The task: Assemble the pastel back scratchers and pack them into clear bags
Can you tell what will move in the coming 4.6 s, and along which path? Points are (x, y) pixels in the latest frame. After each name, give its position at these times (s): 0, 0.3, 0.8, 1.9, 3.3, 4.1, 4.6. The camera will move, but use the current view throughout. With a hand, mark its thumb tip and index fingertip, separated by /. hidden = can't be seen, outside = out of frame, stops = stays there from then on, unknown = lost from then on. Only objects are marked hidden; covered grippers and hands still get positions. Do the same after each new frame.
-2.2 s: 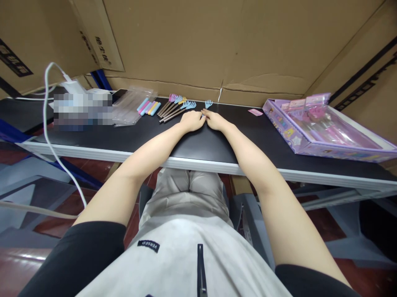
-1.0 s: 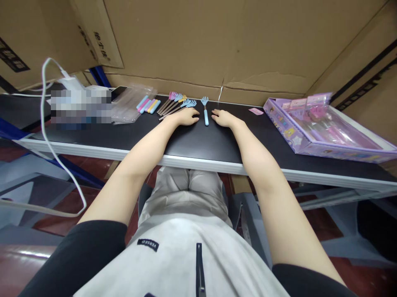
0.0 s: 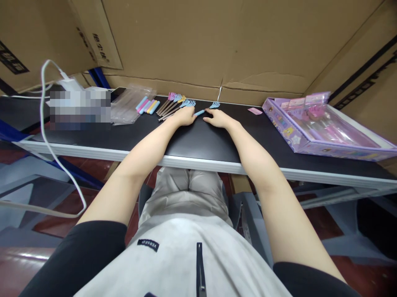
light blue telescopic back scratcher: (205, 110) (209, 105) (208, 99) (208, 102) (216, 93) (211, 90) (213, 86)
left hand: (195, 116)/(194, 115) (193, 114)/(196, 108) (193, 111)/(197, 108) (202, 109)/(199, 113) (188, 102)/(188, 105) (170, 91)/(167, 95) (181, 95)/(179, 99)
right hand: (204, 119)/(203, 110) (214, 109)/(215, 99) (212, 108)/(213, 89) (207, 91)/(209, 99) (236, 74)/(234, 88) (259, 84)/(258, 92) (248, 55)/(241, 80)

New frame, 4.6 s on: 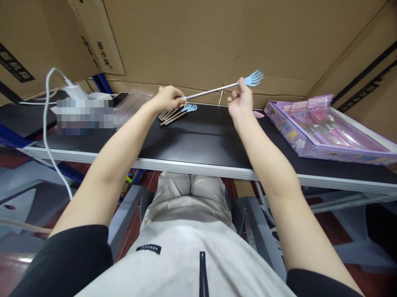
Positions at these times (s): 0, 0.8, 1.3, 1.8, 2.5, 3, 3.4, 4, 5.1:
light blue telescopic back scratcher: (214, 91) (215, 91) (215, 93) (213, 91) (223, 96) (210, 96) (214, 98) (200, 110) (212, 118)
left hand: (182, 100)/(180, 104) (174, 102)/(173, 106) (165, 101)/(163, 106) (201, 100)/(199, 106) unknown
right hand: (249, 60)/(242, 84) (257, 66)/(254, 86) (267, 66)/(262, 89) (222, 67)/(228, 87) (285, 79)/(287, 90) (218, 69)/(220, 92) (220, 72)/(220, 92) (200, 111)/(201, 107) (209, 125)/(209, 119)

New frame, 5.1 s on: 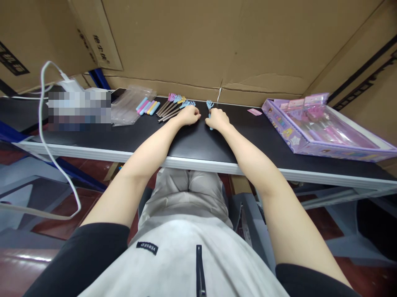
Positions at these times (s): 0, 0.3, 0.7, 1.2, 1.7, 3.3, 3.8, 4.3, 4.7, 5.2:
light blue telescopic back scratcher: (210, 115) (222, 112) (226, 112) (225, 111) stops
clear plastic bag: (132, 104) (132, 104) (132, 104) (132, 104) (132, 104) (132, 104) (134, 101) (165, 82) (186, 96) (189, 90)
left hand: (199, 116)/(198, 121) (199, 118)/(199, 122) (199, 118)/(199, 120) (198, 118)/(199, 119) (199, 119)/(200, 121) (135, 111)/(120, 104) (125, 96)/(122, 93) (158, 75)/(166, 69) (181, 94)/(184, 87) (191, 104)/(189, 79)
right hand: (207, 121)/(207, 116) (222, 118)/(223, 113) (225, 117)/(228, 112) (220, 117)/(222, 110) (210, 118)/(208, 116) (211, 119)/(208, 115) (211, 119)/(207, 115) (206, 117)/(203, 106) (195, 107)/(197, 88) (200, 89)/(199, 95)

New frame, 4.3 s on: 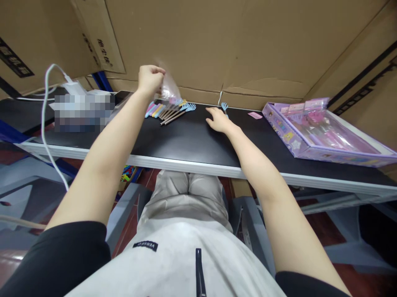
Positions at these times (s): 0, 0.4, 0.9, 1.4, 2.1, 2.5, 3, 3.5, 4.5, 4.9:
clear plastic bag: (166, 86) (187, 99) (190, 93) (191, 94) (188, 108) (188, 112) (186, 112) (184, 113) (181, 107) (181, 106)
left hand: (159, 78)/(167, 73) (182, 97)/(185, 90) (192, 107)/(190, 83) (179, 102)/(185, 86) (187, 115)/(195, 100) (190, 118)/(198, 111) (190, 116)/(197, 111) (173, 117)/(176, 114) (177, 110)/(181, 104) (178, 109)/(178, 103)
right hand: (206, 120)/(203, 108) (196, 110)/(197, 91) (201, 92)/(199, 98) (208, 97)/(208, 101) (199, 114)/(203, 111) (198, 117)/(199, 113) (192, 117)/(203, 115) (205, 119)/(204, 116) (204, 114)/(206, 113) (204, 114)/(207, 112)

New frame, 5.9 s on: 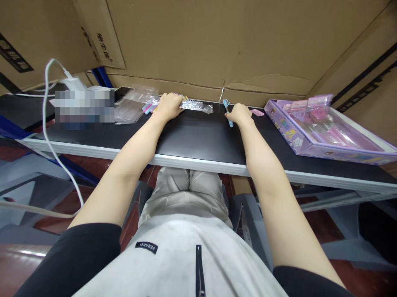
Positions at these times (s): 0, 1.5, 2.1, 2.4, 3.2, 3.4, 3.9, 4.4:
light blue telescopic back scratcher: (228, 113) (224, 115) (221, 107) (220, 108) (206, 109) (202, 109) (195, 109) (192, 109)
clear plastic bag: (176, 103) (163, 102) (163, 101) (165, 101) (170, 104) (170, 104) (173, 105) (175, 105)
right hand: (225, 116)/(230, 110) (232, 118)/(236, 112) (234, 106)/(231, 103) (231, 106)/(229, 104) (219, 112)/(219, 108) (219, 114)/(216, 110) (212, 115)/(209, 111) (211, 115)/(210, 110)

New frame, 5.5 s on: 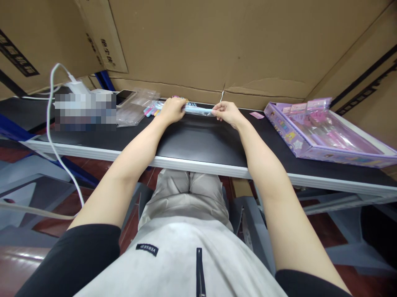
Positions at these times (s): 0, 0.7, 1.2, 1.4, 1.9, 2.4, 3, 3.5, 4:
light blue telescopic back scratcher: (187, 110) (186, 110) (184, 110) (183, 110) (190, 113) (194, 110) (217, 102) (211, 115) (200, 118)
clear plastic bag: (180, 108) (180, 108) (181, 110) (180, 110) (189, 111) (194, 110) (217, 101) (211, 118) (199, 119)
left hand: (181, 111)/(185, 110) (181, 111)/(185, 110) (184, 112)/(189, 112) (184, 112)/(190, 112) (191, 112)/(198, 115) (192, 114)/(201, 108) (188, 116)/(193, 115) (185, 116)/(187, 113) (189, 113)/(189, 115)
right hand: (203, 113)/(212, 110) (205, 114)/(211, 113) (201, 116)/(208, 116) (203, 115)/(210, 113) (195, 120)/(201, 119) (195, 119)/(205, 117) (215, 101)/(219, 100) (211, 125)/(210, 120) (196, 131)/(195, 130)

